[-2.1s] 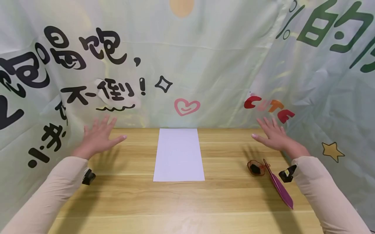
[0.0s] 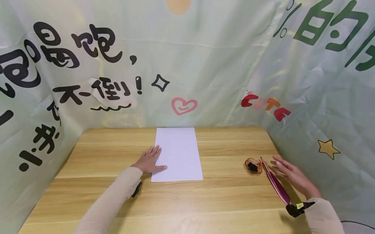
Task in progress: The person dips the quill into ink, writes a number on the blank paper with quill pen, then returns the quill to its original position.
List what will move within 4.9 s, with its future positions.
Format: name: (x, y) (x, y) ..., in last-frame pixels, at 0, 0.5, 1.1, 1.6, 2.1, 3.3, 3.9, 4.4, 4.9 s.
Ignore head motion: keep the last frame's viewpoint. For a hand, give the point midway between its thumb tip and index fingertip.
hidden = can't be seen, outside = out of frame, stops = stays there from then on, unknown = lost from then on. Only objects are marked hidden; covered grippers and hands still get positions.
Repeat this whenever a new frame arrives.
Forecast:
magenta feather quill pen: (276, 183) (276, 183) (276, 183) (275, 181) (274, 181) (270, 180) (269, 176) (274, 171) (285, 168)
right hand: (280, 161) (276, 166) (272, 167) (271, 168) (270, 168) (270, 165) (271, 162) stops

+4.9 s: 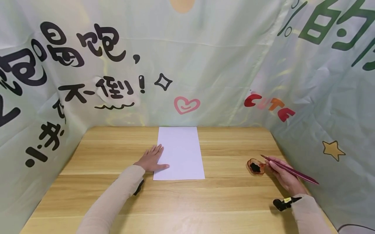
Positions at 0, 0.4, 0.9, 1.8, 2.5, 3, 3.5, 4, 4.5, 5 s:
magenta feather quill pen: (288, 170) (289, 165) (288, 164) (282, 159) (280, 160) (276, 159) stops
right hand: (274, 162) (273, 160) (271, 162) (265, 162) (264, 165) stops

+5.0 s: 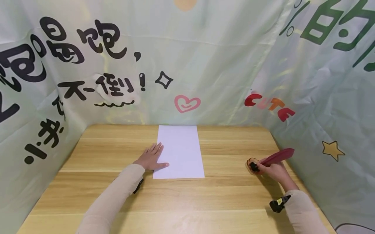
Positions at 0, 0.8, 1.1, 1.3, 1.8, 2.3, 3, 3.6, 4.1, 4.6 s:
magenta feather quill pen: (274, 159) (278, 159) (278, 158) (278, 156) (270, 146) (251, 134) (217, 128) (204, 132) (202, 134) (201, 137)
right hand: (262, 166) (264, 163) (264, 162) (262, 158) (250, 144) (233, 132) (204, 128) (193, 133) (192, 136) (192, 138)

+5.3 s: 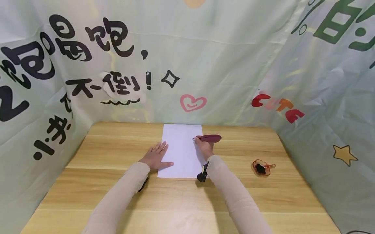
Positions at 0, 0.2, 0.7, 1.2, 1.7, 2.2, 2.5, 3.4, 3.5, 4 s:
magenta feather quill pen: (207, 138) (208, 138) (208, 138) (208, 138) (206, 138) (203, 139) (202, 141) (198, 147) (197, 148) (197, 153)
right hand: (200, 138) (200, 138) (201, 138) (201, 138) (200, 139) (197, 140) (193, 142) (186, 149) (185, 151) (184, 156)

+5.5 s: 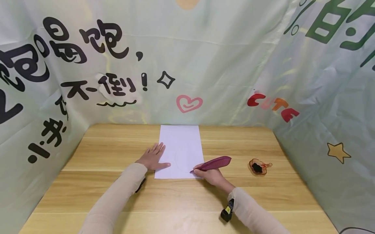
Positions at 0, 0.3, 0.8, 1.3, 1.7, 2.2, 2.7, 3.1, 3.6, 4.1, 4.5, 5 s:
magenta feather quill pen: (211, 164) (215, 164) (220, 160) (220, 155) (218, 150) (213, 148) (211, 148) (212, 149) (210, 149) (202, 150) (196, 153) (194, 155)
right hand: (197, 171) (200, 171) (205, 165) (207, 158) (206, 153) (201, 151) (199, 151) (200, 151) (198, 152) (190, 154) (184, 159) (181, 161)

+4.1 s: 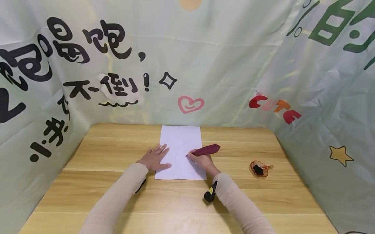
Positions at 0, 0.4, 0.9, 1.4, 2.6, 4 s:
magenta feather quill pen: (203, 151) (197, 153) (195, 155) (201, 152) (240, 157) (259, 167)
right hand: (192, 155) (185, 159) (182, 162) (188, 155) (234, 147) (262, 148)

